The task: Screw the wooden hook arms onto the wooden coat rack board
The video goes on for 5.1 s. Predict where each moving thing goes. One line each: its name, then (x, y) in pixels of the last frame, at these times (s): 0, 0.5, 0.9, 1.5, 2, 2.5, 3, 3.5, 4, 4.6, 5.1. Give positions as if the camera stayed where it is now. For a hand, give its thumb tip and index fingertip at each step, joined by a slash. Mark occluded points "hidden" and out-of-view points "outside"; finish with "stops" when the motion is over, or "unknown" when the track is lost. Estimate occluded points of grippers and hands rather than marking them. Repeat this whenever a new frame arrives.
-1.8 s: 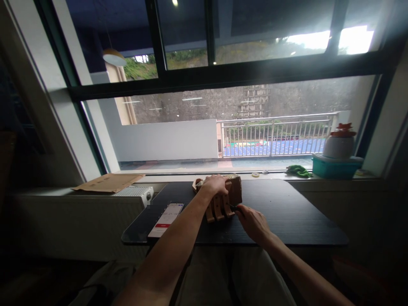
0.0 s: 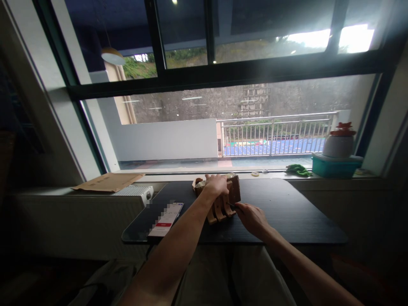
right hand: (238, 209)/(234, 206) (247, 211)/(238, 209) (241, 211)/(238, 213) (245, 214)/(234, 207) (238, 209)/(236, 207) (244, 212)/(234, 209) (239, 212)/(236, 206) (242, 214)/(231, 208) (239, 212)/(234, 206) (236, 209)/(234, 207) (242, 211)/(234, 209)

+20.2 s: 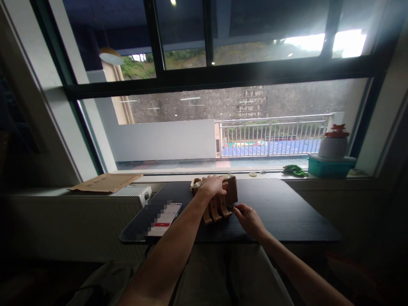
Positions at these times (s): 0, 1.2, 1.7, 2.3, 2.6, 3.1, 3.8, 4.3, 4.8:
black-handled screwdriver: (234, 207) (233, 209) (234, 206) (232, 182) (228, 181) (228, 181) (227, 182) (229, 184) (238, 194)
left hand: (226, 193)/(225, 181) (226, 193)/(225, 181) (225, 194)/(224, 182) (219, 184)/(217, 187) (219, 182)/(222, 179) (224, 199)/(229, 194) (226, 195)/(229, 194) (207, 193)/(200, 181) (218, 191)/(219, 184)
right hand: (235, 209)/(234, 209) (237, 214)/(230, 211) (236, 207)/(235, 207) (233, 183)/(232, 187) (231, 179)/(228, 184) (232, 180)/(230, 184) (232, 180)/(230, 182) (233, 181)/(235, 185) (241, 192)/(240, 198)

